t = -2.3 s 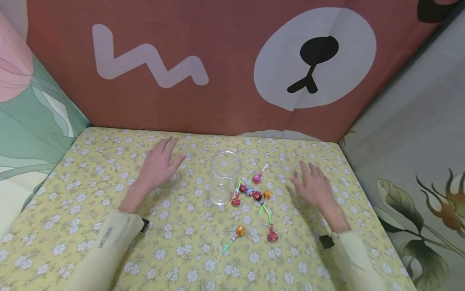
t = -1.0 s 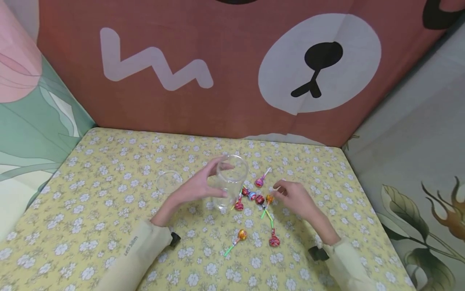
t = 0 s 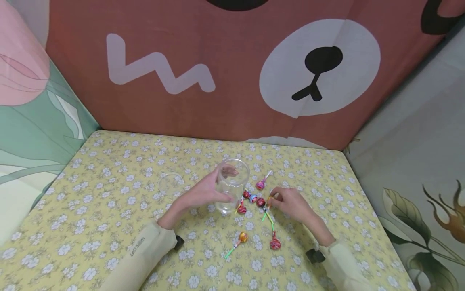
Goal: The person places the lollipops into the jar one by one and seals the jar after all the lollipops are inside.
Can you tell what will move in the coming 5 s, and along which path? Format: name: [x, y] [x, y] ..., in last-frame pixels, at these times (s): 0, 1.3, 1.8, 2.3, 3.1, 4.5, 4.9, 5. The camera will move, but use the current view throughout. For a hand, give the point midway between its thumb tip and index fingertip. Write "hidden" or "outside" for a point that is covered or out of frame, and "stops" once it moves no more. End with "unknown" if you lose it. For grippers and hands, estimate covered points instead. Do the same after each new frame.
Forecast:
orange lollipop with green stick: [270, 202] [286, 173] [286, 152] [276, 138] [254, 141] [238, 157] [235, 166] hidden
right hand: [270, 200] [289, 171] [288, 149] [278, 137] [257, 141] [239, 156] stops

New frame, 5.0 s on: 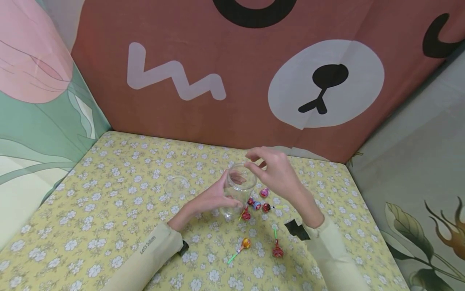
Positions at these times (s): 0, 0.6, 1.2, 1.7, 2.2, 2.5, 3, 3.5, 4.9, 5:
right hand: [247, 162] [248, 163] [249, 163] [253, 164] [258, 164] [261, 164] [266, 167] [268, 173] [274, 186] [274, 186]

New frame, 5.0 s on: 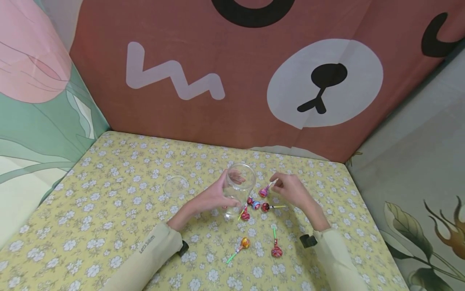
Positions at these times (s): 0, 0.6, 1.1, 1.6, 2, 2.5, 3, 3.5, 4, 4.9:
right hand: [273, 185] [272, 188] [269, 190] [266, 192] [265, 193] [264, 195] [263, 195] [264, 194] [265, 192] [265, 185]

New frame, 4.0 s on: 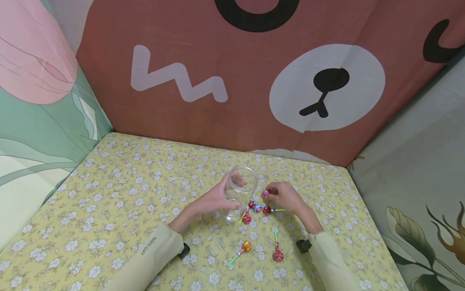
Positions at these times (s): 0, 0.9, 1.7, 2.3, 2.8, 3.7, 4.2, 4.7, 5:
pink lollipop with white stick: [266, 193] [265, 186] [268, 174] [266, 167] [262, 163] [252, 169] [248, 172] stops
right hand: [267, 194] [266, 188] [270, 175] [267, 169] [265, 164] [256, 170] [252, 174] stops

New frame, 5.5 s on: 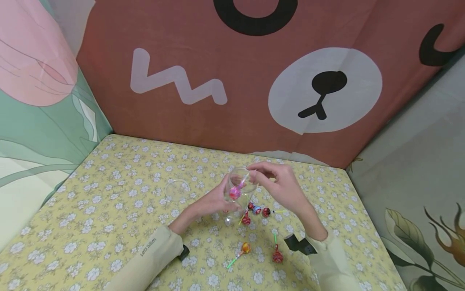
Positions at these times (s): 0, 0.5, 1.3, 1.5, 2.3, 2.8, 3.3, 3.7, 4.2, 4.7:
pink lollipop with white stick: [235, 192] [234, 290] hidden hidden hidden hidden hidden hidden hidden hidden
right hand: [252, 173] [250, 178] [254, 179] [255, 179] [258, 179] [263, 181] [264, 190] [264, 198] [267, 209] [269, 209]

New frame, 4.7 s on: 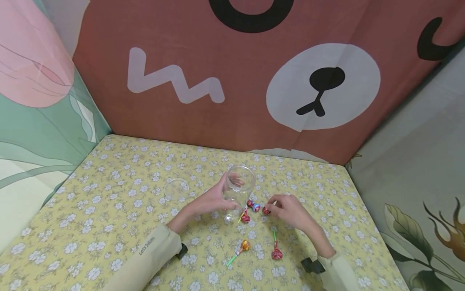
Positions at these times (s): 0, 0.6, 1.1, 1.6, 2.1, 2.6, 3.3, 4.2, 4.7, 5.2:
dark red lollipop with yellow stick: [267, 210] [267, 211] [268, 210] [267, 210] [267, 207] [272, 190] [274, 168] [262, 162] [251, 167] [240, 202]
right hand: [268, 207] [269, 209] [269, 211] [268, 212] [268, 209] [271, 192] [275, 168] [263, 164] [253, 168] [256, 167]

